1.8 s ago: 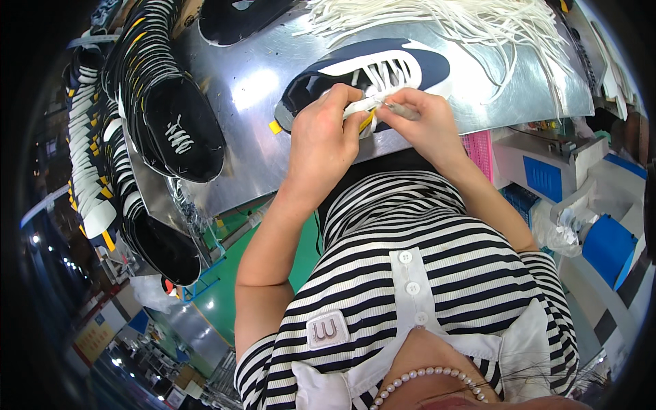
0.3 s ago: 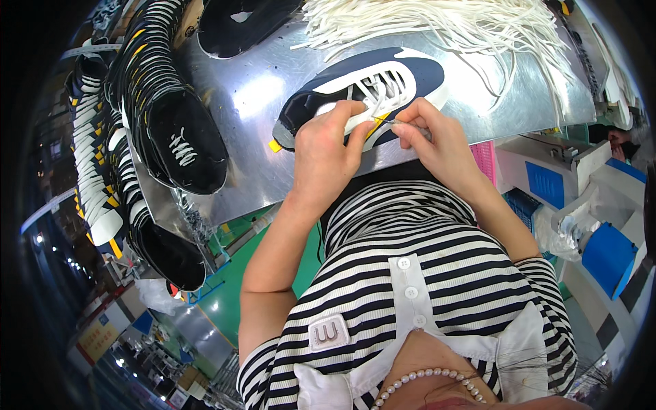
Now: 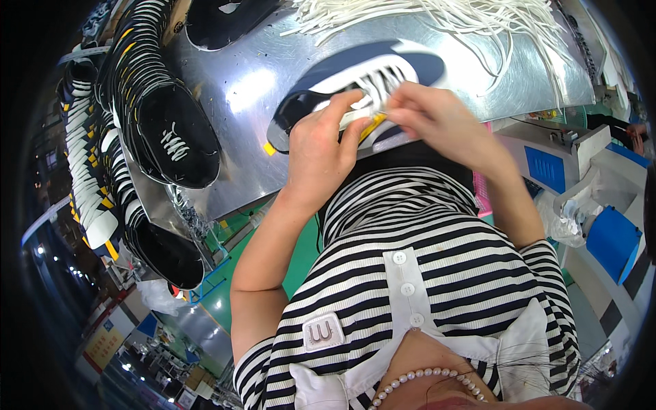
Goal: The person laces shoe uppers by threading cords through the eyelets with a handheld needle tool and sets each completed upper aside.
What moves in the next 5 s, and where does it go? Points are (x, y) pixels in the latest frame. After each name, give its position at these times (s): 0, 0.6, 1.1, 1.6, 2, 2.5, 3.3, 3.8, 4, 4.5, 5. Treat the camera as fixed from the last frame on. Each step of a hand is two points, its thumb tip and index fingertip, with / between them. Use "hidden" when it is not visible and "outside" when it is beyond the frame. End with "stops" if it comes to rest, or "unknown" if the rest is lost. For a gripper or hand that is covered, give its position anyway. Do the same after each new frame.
needle tool with taped handle: (402, 107) (415, 53) (413, 57) (356, 42) (349, 21) (567, 8) (370, 54) (370, 68) (373, 71) (369, 87) (359, 77)
navy and white shoe upper: (357, 90) (357, 104) (346, 126) (182, 174) (188, 149) stops
navy and white shoe upper: (231, 18) (231, 18) (231, 18) (231, 18) (231, 18) outside (296, 88) (308, 74) (303, 73) (312, 91) (316, 106)
white shoelace: (377, 86) (392, 104) (377, 98) (176, 183) hidden hidden (181, 153) stops
white shoelace: hidden hidden hidden hidden hidden (414, 78) (391, 121) (369, 99) (373, 109) (365, 116) (376, 128)
left hand: (370, 119)/(364, 102) (363, 156)/(342, 147) (318, 167)/(326, 135) (179, 104)/(177, 123) (231, 74)/(192, 78) (189, 45)/(177, 45) (287, 94)/(277, 100) (315, 63)/(344, 75) (327, 67)/(347, 65) (334, 82)/(339, 75) (358, 94)/(351, 79)
right hand: (396, 106)/(400, 108) (405, 56)/(410, 47) (391, 61)/(390, 51) (364, 44)/(360, 36) (343, 28)/(343, 24) (550, 6)/outside (349, 64)/(346, 65) (351, 71)/(350, 79) (351, 79)/(355, 85) (373, 89)/(371, 85) (364, 82)/(368, 73)

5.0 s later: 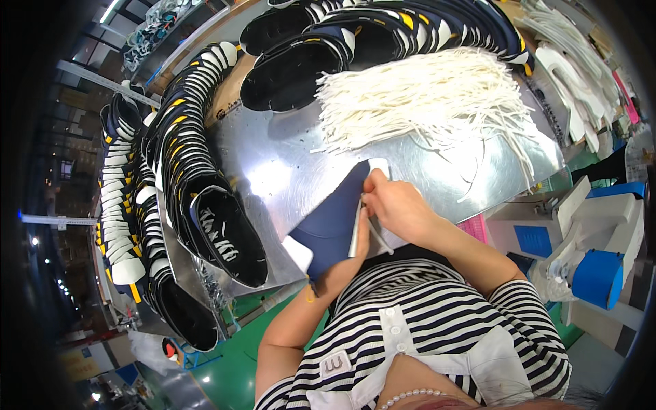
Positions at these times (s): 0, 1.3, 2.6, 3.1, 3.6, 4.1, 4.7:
needle tool with taped handle: (365, 196) (439, 275) (414, 208) (398, 208) (501, 169) (435, 170) (443, 170)
navy and white shoe upper: (336, 223) (302, 132) (361, 200) (363, 199) (368, 207) (359, 192) (368, 184)
white shoelace: (377, 236) (375, 179) (382, 189) (387, 184) (410, 248) (397, 231) (393, 210)
left hand: (364, 213)/(359, 201) (319, 174)/(311, 161) (384, 199)/(372, 201) (385, 216)/(383, 203) (373, 241)/(383, 231) (390, 207)/(386, 207) (332, 186)/(332, 184)
right hand: (368, 200)/(372, 192) (429, 281)/(432, 275) (411, 198)/(413, 198) (400, 209)/(407, 207) (475, 181)/(471, 174) (408, 182)/(420, 156) (419, 179)/(428, 165)

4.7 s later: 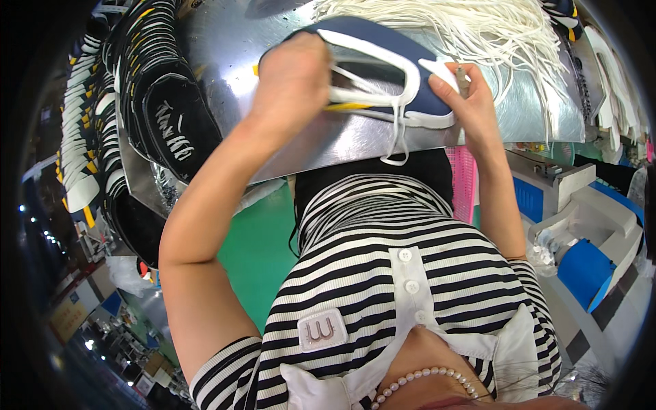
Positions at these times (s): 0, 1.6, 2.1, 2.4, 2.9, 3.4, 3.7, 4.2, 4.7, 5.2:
needle tool with taped handle: (461, 80) (423, 92) (412, 91) (434, 73) (423, 58) (426, 121) (415, 140) (419, 141) (427, 122) (460, 50)
navy and white shoe upper: (364, 74) (378, 94) (381, 90) (380, 95) (367, 100) (377, 101) (376, 100) (380, 100) (376, 105) (379, 106)
white shoelace: (392, 108) (417, 126) (417, 123) (420, 119) (257, 64) (396, 105) (396, 105) (401, 106) (402, 121) (413, 100)
left hand: (318, 65)/(319, 63) (398, 89)/(393, 85) (402, 101)/(400, 102) (393, 98)/(392, 102) (94, 118)/(109, 91) (377, 124)/(364, 107) (379, 130)/(363, 118) (385, 132)/(371, 119) (380, 136)/(374, 131) (385, 144)/(373, 117)
right hand: (431, 79)/(443, 71) (406, 95)/(419, 79) (417, 95)/(422, 92) (429, 80)/(425, 74) (419, 64)/(424, 58) (431, 118)/(429, 110) (412, 140)/(414, 137) (414, 142)/(420, 139) (419, 126)/(417, 110) (419, 61)/(414, 46)

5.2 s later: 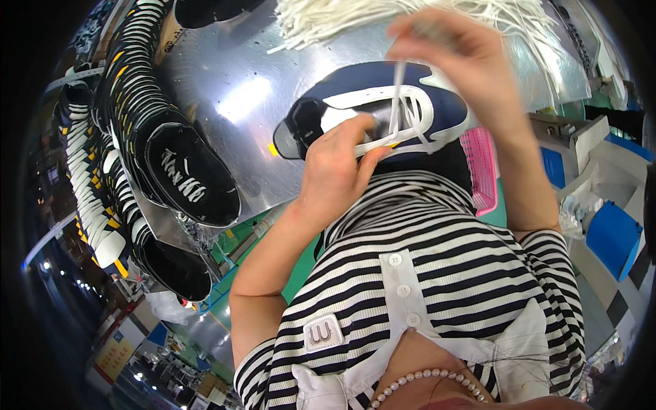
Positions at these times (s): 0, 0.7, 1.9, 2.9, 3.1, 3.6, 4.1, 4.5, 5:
needle tool with taped handle: (436, 35) (407, 105) (412, 131) (429, 119) (420, 56) (431, 83) (420, 112) (444, 112) (391, 89)
navy and white shoe upper: (371, 111) (349, 119) (358, 111) (350, 80) (351, 82) (350, 81) (354, 83) (359, 91) (350, 101)
white shoelace: (400, 102) (380, 120) (381, 109) (400, 99) (389, 76) (394, 78) (390, 74) (394, 106) (377, 116)
left hand: (386, 148)/(367, 124) (363, 112)/(343, 101) (373, 140)/(361, 116) (367, 98)/(364, 86) (371, 95)/(365, 85) (380, 99)/(361, 89) (383, 106)/(364, 95) (376, 120)/(371, 116) (372, 129)/(377, 124)
right hand: (396, 58)/(386, 43) (394, 107)/(398, 101) (403, 137)/(413, 124) (406, 134)/(400, 123) (396, 61)/(391, 54) (415, 85)/(421, 75) (409, 111)/(416, 112) (429, 112)/(433, 107) (382, 101)/(380, 88)

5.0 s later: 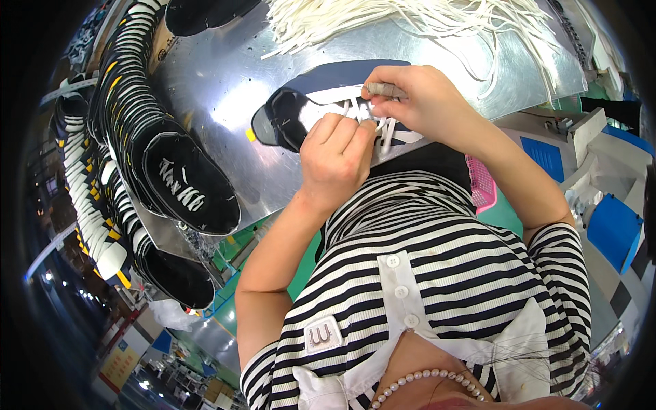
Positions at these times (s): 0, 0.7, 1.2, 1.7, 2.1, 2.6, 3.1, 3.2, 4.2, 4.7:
needle tool with taped handle: (384, 90) (378, 68) (396, 94) (381, 82) (413, 60) (401, 147) (422, 118) (398, 112) (396, 119) (405, 56)
navy and white shoe upper: (343, 105) (335, 114) (341, 103) (342, 107) (353, 99) (356, 94) (345, 89) (343, 94) (344, 94) (343, 106)
white shoelace: (371, 118) (368, 110) (371, 107) (367, 113) (376, 98) (365, 103) (362, 88) (363, 86) (363, 83) (369, 96)
left hand: (367, 131)/(371, 127) (358, 95)/(323, 77) (358, 100)/(332, 83) (336, 105)/(321, 87) (350, 105)/(321, 72) (341, 86)/(330, 70) (344, 122)/(321, 94) (349, 123)/(336, 106) (356, 117)/(340, 104) (362, 131)/(354, 118)
right hand: (375, 103)/(373, 90) (357, 83)/(357, 79) (386, 94)/(392, 91) (374, 91)/(377, 81) (381, 72)/(382, 58) (384, 144)/(374, 137) (393, 122)/(393, 117) (376, 118)/(380, 114) (385, 119)/(394, 117) (400, 70)/(397, 61)

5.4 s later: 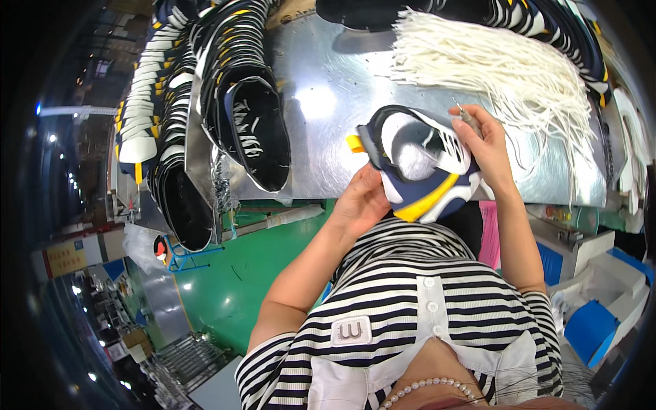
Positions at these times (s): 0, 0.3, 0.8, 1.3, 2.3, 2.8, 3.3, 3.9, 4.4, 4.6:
needle tool with taped handle: (467, 120) (438, 120) (464, 108) (440, 45) (502, 61) (571, 148) (501, 126) (448, 117) (464, 142) (458, 151)
navy and white shoe upper: (420, 164) (363, 147) (213, 137) (239, 122) stops
navy and white shoe upper: (364, 13) (364, 13) (364, 13) (364, 13) (346, 54) (370, 69) (432, 128) (407, 138) (415, 127) (412, 124)
small nested stack of shoe uppers: hidden hidden hidden hidden outside (362, 15) stops
white shoelace: (449, 147) (310, 130) (210, 133) (233, 128) stops
white shoelace: hidden hidden hidden hidden (478, 37) (564, 125) (491, 147) (436, 165) (447, 149) (443, 150)
left hand: (372, 176)/(390, 154) (363, 153)/(355, 129) (242, 85)/(231, 95) (343, 80)/(326, 52) (326, 57)/(293, 32) (345, 101)/(345, 89) (406, 119)/(396, 100) (404, 120)/(415, 131) (423, 116)/(440, 127) (426, 121)/(433, 122)
right hand: (451, 122)/(448, 113) (434, 125)/(426, 122) (446, 103)/(448, 98) (440, 48)/(441, 44) (486, 57)/(478, 55) (561, 150)/(558, 135) (423, 150)/(419, 146) (435, 110)/(431, 112) (447, 137)/(444, 139) (440, 144)/(441, 148)

